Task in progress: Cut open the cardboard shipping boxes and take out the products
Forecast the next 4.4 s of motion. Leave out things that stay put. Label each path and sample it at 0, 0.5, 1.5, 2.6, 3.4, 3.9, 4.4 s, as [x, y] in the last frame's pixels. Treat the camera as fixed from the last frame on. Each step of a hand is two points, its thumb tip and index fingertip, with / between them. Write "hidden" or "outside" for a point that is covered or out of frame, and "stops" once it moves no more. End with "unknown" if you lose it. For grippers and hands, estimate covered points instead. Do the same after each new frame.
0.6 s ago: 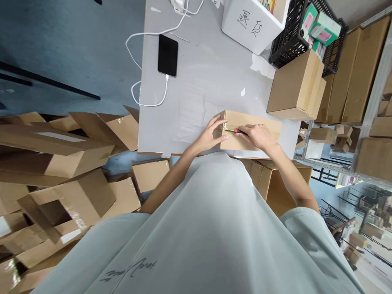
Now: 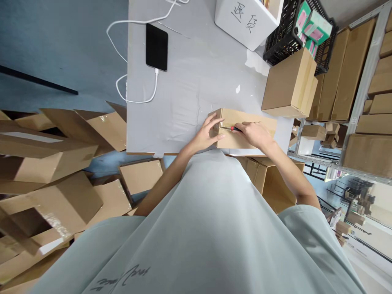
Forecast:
long brown cardboard shipping box: [245, 130] [246, 130] [231, 126] [259, 130] [263, 132] stops
red and black utility knife: [236, 128] [232, 130] [282, 133] [289, 135] [252, 142] [246, 136] [258, 150]
left hand: [225, 136]/[224, 119] [226, 137]/[223, 120] [216, 131]/[201, 114] unknown
right hand: [234, 130]/[237, 129] [241, 130]/[236, 134] [278, 135]/[280, 136] [284, 133]/[282, 133] [250, 144]/[248, 132] [246, 141]/[250, 131] [258, 152]/[257, 140]

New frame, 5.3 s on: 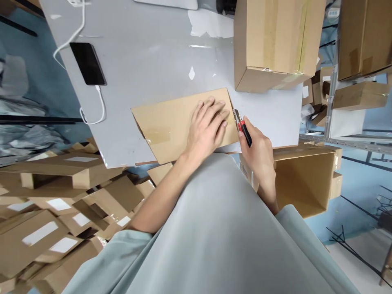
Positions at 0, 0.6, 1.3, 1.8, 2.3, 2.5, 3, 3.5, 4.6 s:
long brown cardboard shipping box: [186, 126] [185, 124] [188, 126] [157, 134] [201, 133] [198, 133] [197, 131] [196, 132] [189, 131]
red and black utility knife: [243, 128] [234, 117] [262, 129] [224, 129] [243, 131] [245, 128] [159, 143] [158, 142] [268, 128]
left hand: [230, 123]/[232, 111] [227, 123]/[231, 112] [161, 128]/[132, 105] [89, 138]/[97, 136] unknown
right hand: [242, 133]/[240, 115] [233, 123]/[236, 111] [252, 132]/[254, 135] [215, 116]/[221, 126] [234, 127]/[242, 133] [233, 125]/[241, 129] [149, 150]/[172, 145] [150, 147]/[169, 139] [261, 131]/[268, 135]

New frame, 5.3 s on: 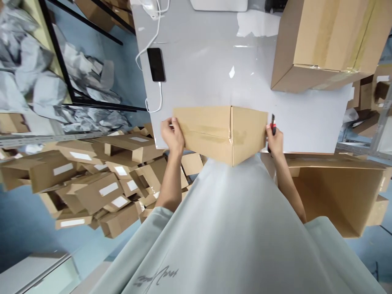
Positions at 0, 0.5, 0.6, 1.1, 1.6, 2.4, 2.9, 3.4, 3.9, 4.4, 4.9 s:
long brown cardboard shipping box: [222, 133] [248, 126] [244, 129] [237, 131] [240, 129] [238, 127] [237, 126] [233, 128] [225, 127] [222, 126] [222, 128]
red and black utility knife: [272, 131] [277, 123] [271, 126] [213, 147] [190, 149] [189, 144] [194, 144] [214, 165] [282, 146] [275, 133] [270, 132]
right hand: [267, 124]/[267, 133] [276, 127]/[279, 115] [272, 129]/[275, 116] [208, 150]/[218, 136] [186, 154]/[196, 137] [187, 155]/[198, 141] [193, 158]/[200, 141] [213, 171]/[216, 151] [279, 149]/[283, 132] [275, 137]/[273, 121] [277, 145]/[273, 128]

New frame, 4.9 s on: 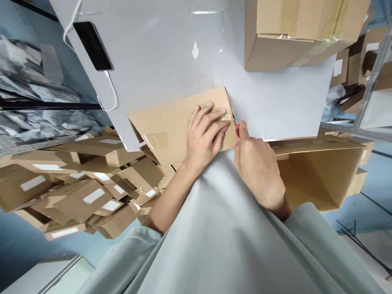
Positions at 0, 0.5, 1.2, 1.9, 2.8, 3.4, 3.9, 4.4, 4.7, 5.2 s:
long brown cardboard shipping box: [184, 126] [186, 128] [184, 128] [175, 128] [180, 128] [171, 135] [199, 130] [197, 115] [183, 119] [183, 116]
red and black utility knife: [237, 128] [240, 137] [239, 137] [231, 138] [267, 135] [250, 127] stops
left hand: [226, 128]/[228, 123] [227, 129]/[228, 124] [227, 130]/[228, 125] [225, 131]/[233, 123] [185, 143]/[179, 123] [120, 142]/[113, 130] unknown
right hand: [244, 143]/[241, 122] [245, 152]/[242, 127] [244, 156]/[242, 129] [235, 154]/[238, 128] [267, 134]/[277, 124] [242, 111]/[245, 108] [242, 112]/[246, 109] [228, 113]/[241, 98] [212, 115]/[210, 92] [200, 104]/[199, 95]

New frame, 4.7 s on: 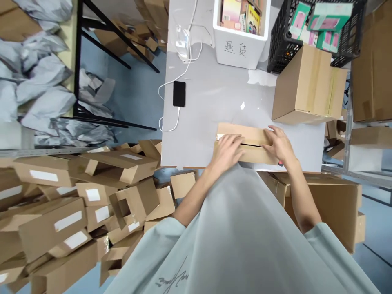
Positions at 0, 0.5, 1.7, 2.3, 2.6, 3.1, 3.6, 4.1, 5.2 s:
green and pink product carton: hidden [256, 145] [262, 146] [264, 146] [266, 146] [267, 140] [263, 140] [248, 155] [252, 155]
left hand: [242, 150]/[244, 140] [240, 154]/[244, 153] [253, 148]/[257, 137] [253, 149]/[255, 137] [255, 150]/[257, 136] [264, 149]/[261, 136] [261, 140]/[254, 125] [248, 160]/[244, 139] [249, 167]/[246, 145]
right hand: [262, 144]/[262, 131] [261, 137]/[257, 131] [263, 155]/[262, 150] [279, 154]/[273, 153] [275, 154]/[275, 144] [284, 128]/[286, 113] [288, 125]/[295, 101] [299, 148]/[290, 153] [281, 157]/[276, 154]

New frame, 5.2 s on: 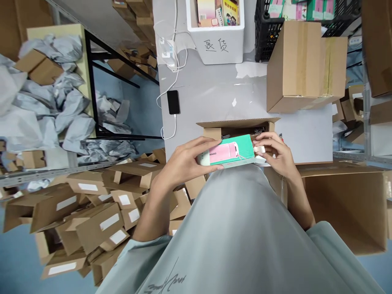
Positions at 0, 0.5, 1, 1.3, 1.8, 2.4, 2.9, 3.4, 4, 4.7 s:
green and pink product carton: [228, 152] [225, 149] [226, 150] [229, 158] [232, 162] [228, 156] [225, 157] [228, 158] [233, 160] [240, 151]
white bottle: [259, 149] [256, 144] [257, 143] [259, 155] [263, 158] [258, 150] [253, 150] hidden hidden hidden
left hand: [224, 165]/[223, 142] [221, 162]/[219, 140] [222, 163]/[220, 142] [224, 169]/[224, 150] [227, 174]/[228, 154] [225, 169]/[222, 149] [223, 171]/[220, 150] [225, 174]/[223, 149] [228, 173]/[227, 152] [228, 146]/[238, 141]
right hand: [258, 151]/[255, 148] [262, 155]/[261, 142] [260, 159]/[254, 155] [263, 169]/[257, 168] [265, 171]/[257, 173] [258, 159]/[265, 156] [252, 159]/[257, 156] [259, 158]/[256, 151] [260, 154]/[260, 150] [269, 127]/[251, 114]

